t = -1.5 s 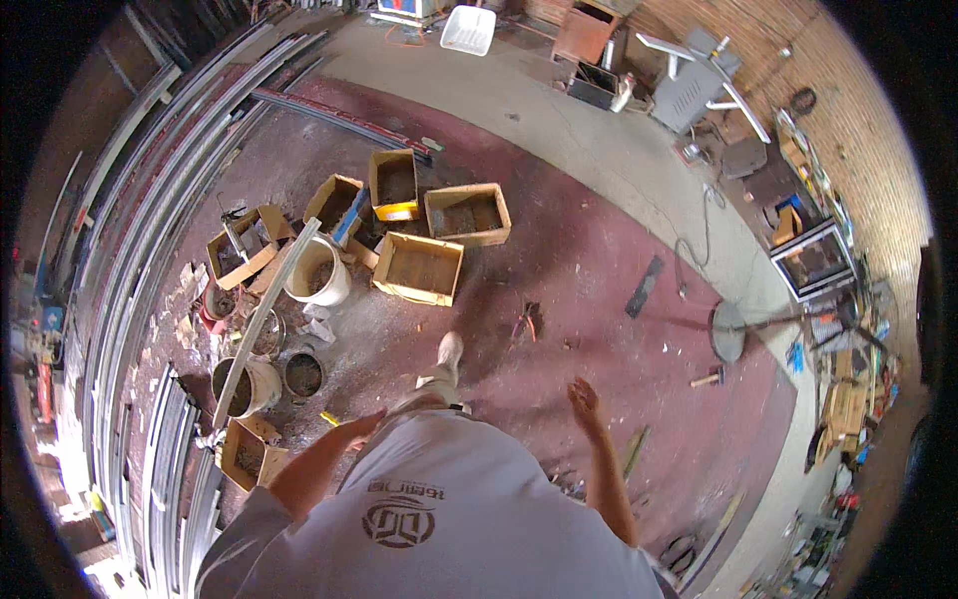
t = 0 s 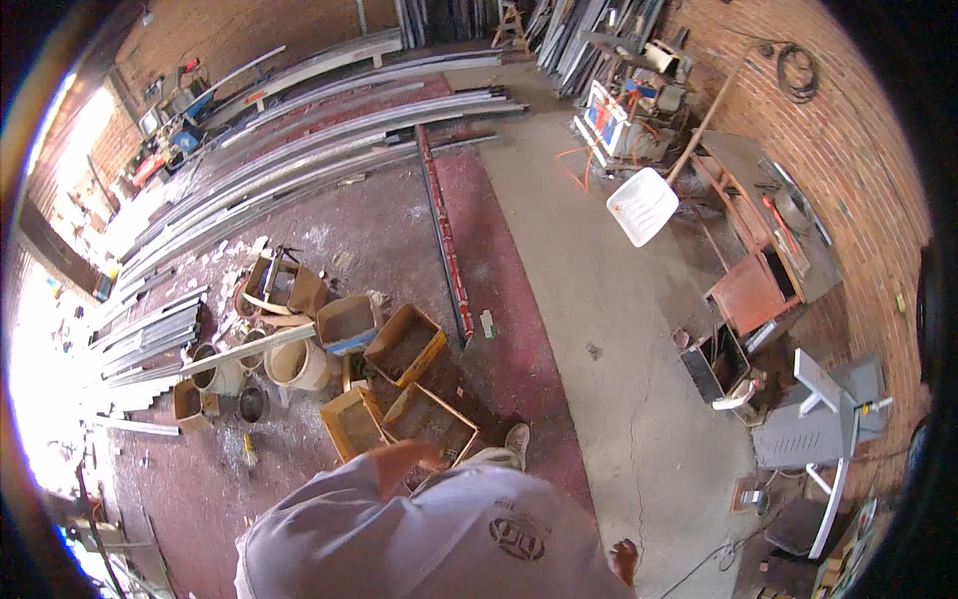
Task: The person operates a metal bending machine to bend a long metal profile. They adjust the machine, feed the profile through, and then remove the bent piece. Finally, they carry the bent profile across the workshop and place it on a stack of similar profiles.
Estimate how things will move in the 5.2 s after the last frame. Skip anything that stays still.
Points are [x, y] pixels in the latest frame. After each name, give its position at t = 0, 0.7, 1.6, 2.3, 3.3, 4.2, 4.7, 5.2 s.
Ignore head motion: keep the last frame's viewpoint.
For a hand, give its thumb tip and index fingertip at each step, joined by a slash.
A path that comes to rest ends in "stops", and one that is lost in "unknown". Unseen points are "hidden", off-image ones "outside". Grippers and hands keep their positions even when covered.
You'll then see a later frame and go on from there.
left hand: [446, 469]/[439, 465] [476, 343]/[478, 348] [491, 156]/[488, 170] [498, 168]/[498, 175] [501, 84]/[500, 88] [501, 40]/[500, 42] [483, 68]/[481, 72] [485, 57]/[485, 61]
right hand: [626, 543]/[621, 540] [645, 396]/[646, 397] [596, 203]/[596, 204] [578, 118]/[580, 122] [557, 88]/[560, 93] [571, 73]/[574, 75] [544, 61]/[546, 61] [484, 33]/[488, 35]

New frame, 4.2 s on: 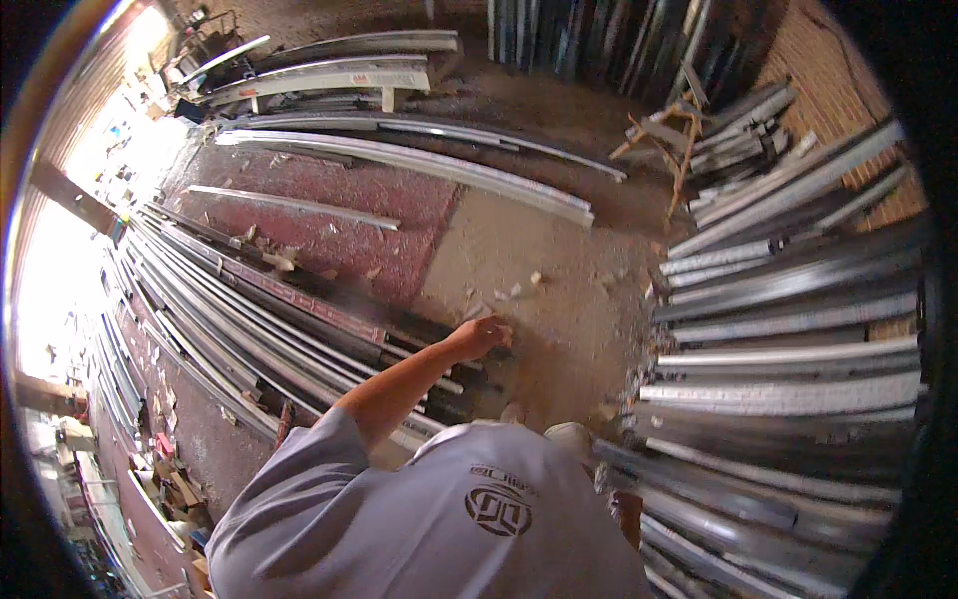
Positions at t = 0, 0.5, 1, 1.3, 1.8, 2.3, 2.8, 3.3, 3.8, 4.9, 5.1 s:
left hand: [499, 341]/[502, 334] [406, 392]/[398, 399] [463, 321]/[460, 331] [340, 240]/[342, 250] [352, 218]/[352, 234] [310, 206]/[314, 215] [215, 204]/[218, 210] [231, 191]/[235, 198] [166, 200]/[167, 205] [149, 188]/[150, 192] [147, 180]/[147, 184]
right hand: [606, 495]/[607, 499] [638, 360]/[642, 360] [572, 163]/[578, 173] [524, 179]/[531, 184] [457, 141]/[466, 141] [348, 102]/[353, 100] [327, 125]/[333, 124] [249, 112]/[253, 113] [255, 139]/[258, 139] [214, 142]/[219, 140] [207, 144]/[211, 142]

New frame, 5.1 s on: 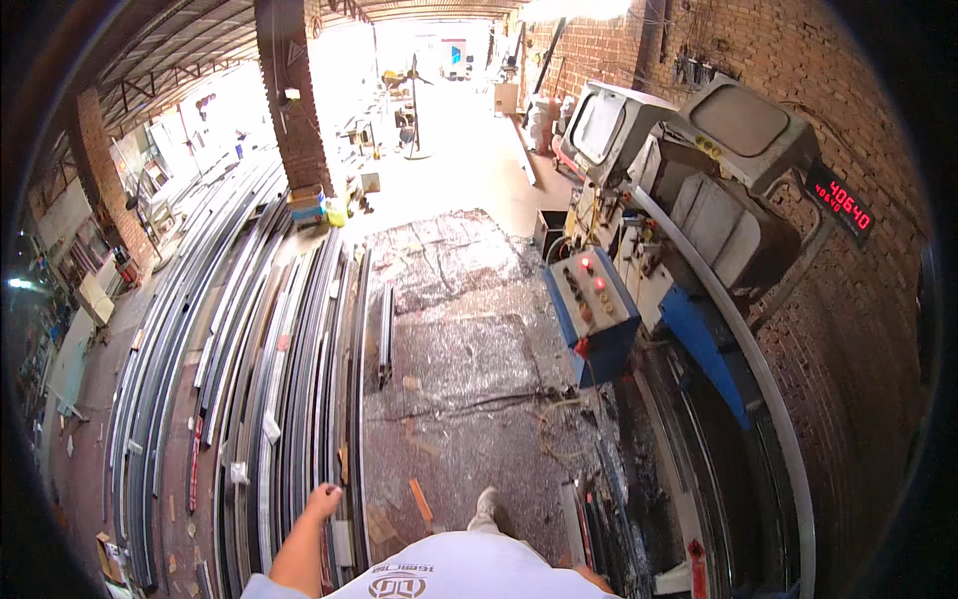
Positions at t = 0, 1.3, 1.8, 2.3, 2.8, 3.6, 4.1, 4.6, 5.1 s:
left hand: [342, 495]/[338, 495] [395, 280]/[390, 288] [407, 266]/[403, 274] [413, 170]/[410, 174] [432, 191]/[429, 198] [449, 133]/[446, 137] [452, 138]/[449, 142] [457, 112]/[455, 115] [463, 112]/[462, 116]
right hand: [550, 580]/[558, 582] [510, 313]/[517, 318] [516, 229]/[520, 234] [501, 218]/[504, 223] [511, 152]/[513, 157] [507, 153]/[510, 157] [512, 126]/[514, 127] [503, 129]/[505, 132] [510, 110]/[512, 112]

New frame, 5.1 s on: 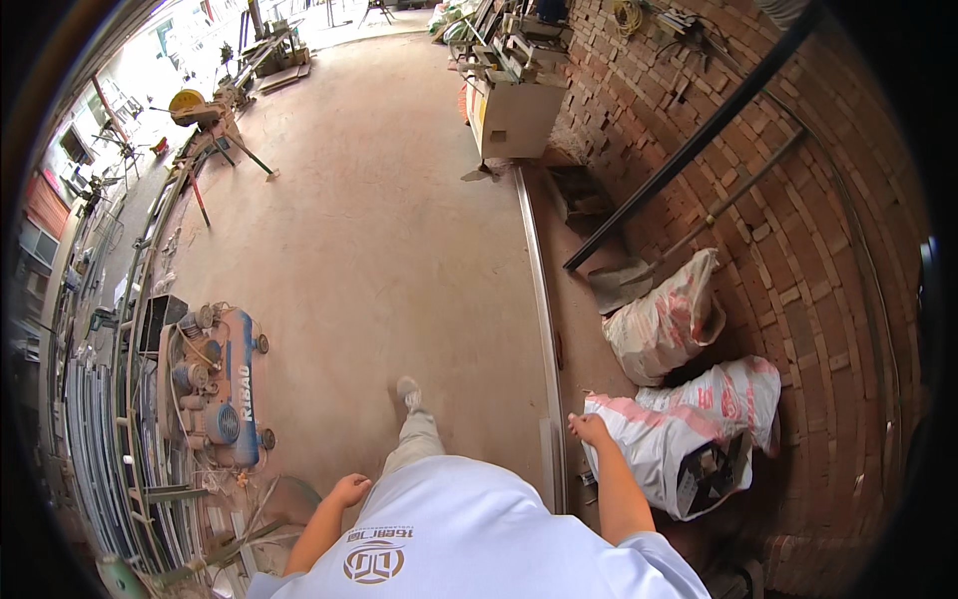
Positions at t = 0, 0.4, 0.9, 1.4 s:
left hand: [370, 482]/[367, 481] [326, 356]/[322, 359] [334, 293]/[330, 301] [337, 218]/[333, 227]
right hand: [570, 419]/[572, 433] [516, 386]/[523, 398] [512, 275]/[519, 281] [482, 191]/[486, 201]

